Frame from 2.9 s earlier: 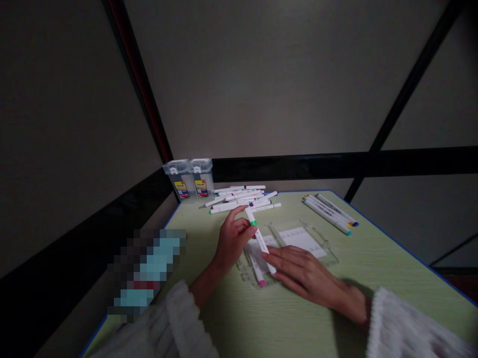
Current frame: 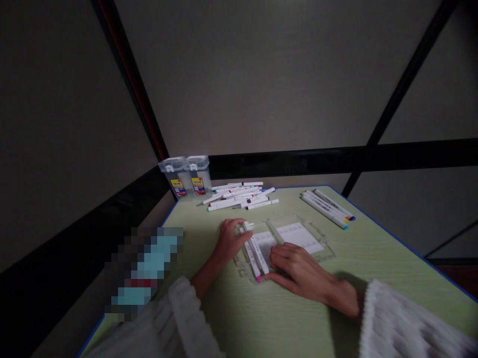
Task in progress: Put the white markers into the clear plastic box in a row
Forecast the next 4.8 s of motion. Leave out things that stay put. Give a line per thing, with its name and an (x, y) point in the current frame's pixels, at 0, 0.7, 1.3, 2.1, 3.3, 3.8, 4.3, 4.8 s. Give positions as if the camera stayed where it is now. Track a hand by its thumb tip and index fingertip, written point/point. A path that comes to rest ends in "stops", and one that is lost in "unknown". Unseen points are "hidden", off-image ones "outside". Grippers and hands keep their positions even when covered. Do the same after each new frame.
left hand: (248, 234)/(246, 224) (248, 238)/(247, 227) (248, 239)/(247, 227) (249, 238)/(247, 226) (245, 237)/(247, 228) (239, 231)/(245, 228) stops
right hand: (264, 277)/(275, 274) (263, 279)/(275, 279) (264, 280)/(275, 279) (271, 284)/(260, 267) (271, 283)/(260, 270) (271, 284)/(261, 271) (270, 284)/(260, 271) (270, 284)/(253, 269)

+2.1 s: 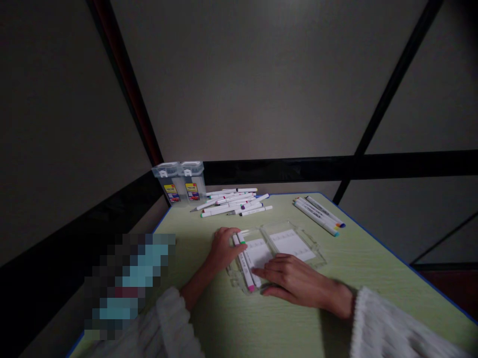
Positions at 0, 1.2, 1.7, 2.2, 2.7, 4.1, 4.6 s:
left hand: (242, 246)/(240, 234) (238, 245)/(240, 235) (232, 238)/(238, 235) (232, 241)/(237, 235) (231, 240)/(235, 235) (231, 240)/(236, 236) (245, 255)/(236, 237)

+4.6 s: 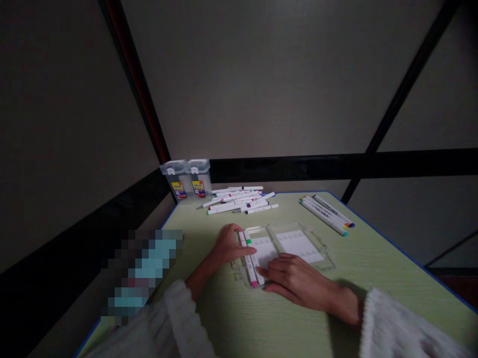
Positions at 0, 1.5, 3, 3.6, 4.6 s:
left hand: (252, 251)/(242, 233) (250, 251)/(243, 229) (223, 222)/(218, 210) (219, 222)/(220, 219) (223, 220)/(224, 216)
right hand: (265, 289)/(258, 276) (258, 283)/(254, 272) stops

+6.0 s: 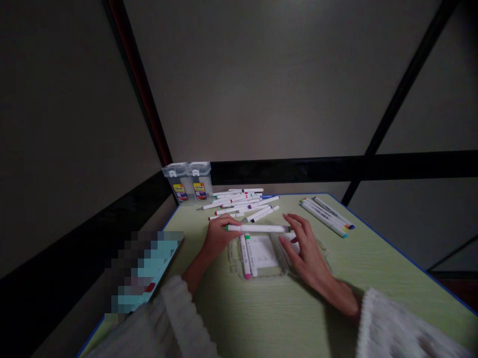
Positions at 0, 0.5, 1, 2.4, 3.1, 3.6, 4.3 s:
white marker with green end: (258, 229) (263, 236) (261, 236) (264, 236) (263, 238) (263, 236) (257, 252)
left hand: (244, 233)/(242, 226) (250, 239)/(251, 233) (249, 237)/(248, 232) (242, 224)/(242, 232) (241, 223)/(242, 227) (243, 225)/(242, 224) (244, 224)/(244, 219)
right hand: (283, 237)/(282, 217) (275, 239)/(279, 244) (276, 238)/(280, 249) (278, 240)/(270, 239) (278, 248)/(271, 238) (279, 250)/(272, 238) (267, 279)/(256, 263)

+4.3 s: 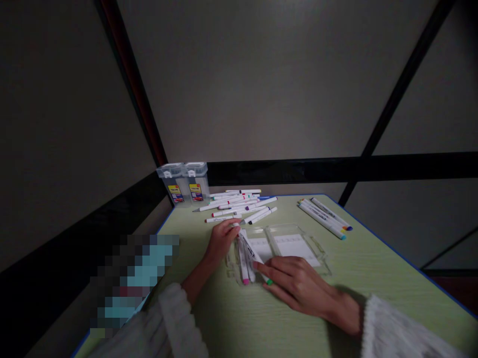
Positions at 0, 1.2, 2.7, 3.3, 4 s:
left hand: (241, 228)/(242, 222) (247, 234)/(243, 228) (252, 235)/(248, 231) (250, 234)/(246, 231) (244, 224)/(245, 235)
right hand: (266, 286)/(254, 268) (263, 304)/(251, 285) (261, 301)/(257, 288) (260, 302)/(256, 284) (260, 279)/(261, 281)

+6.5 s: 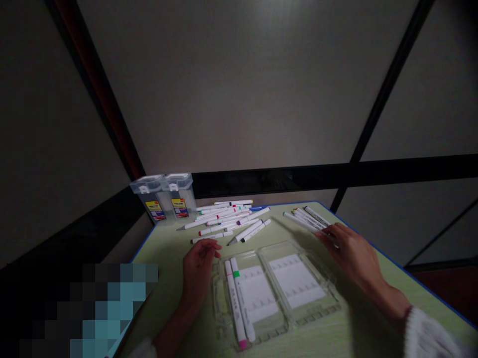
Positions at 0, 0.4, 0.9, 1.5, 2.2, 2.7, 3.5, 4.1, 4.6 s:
white marker with green end: (305, 224) (308, 231) (309, 233) (306, 233) (305, 232) (312, 237) stops
left hand: (216, 248)/(216, 246) (217, 248)/(217, 246) (219, 250)/(220, 248) (214, 250)/(216, 247) (216, 249)/(218, 248) (217, 250)/(220, 248) (256, 247)/(259, 241) (233, 247)/(238, 244) (233, 248)/(232, 247)
right hand: (320, 236)/(324, 240) (323, 240)/(326, 244) (325, 246)/(324, 248) (325, 246)/(324, 247) (327, 245)/(323, 241) (306, 251)/(299, 245) (290, 269)/(279, 269) (291, 274)/(279, 272) (290, 275)/(279, 276)

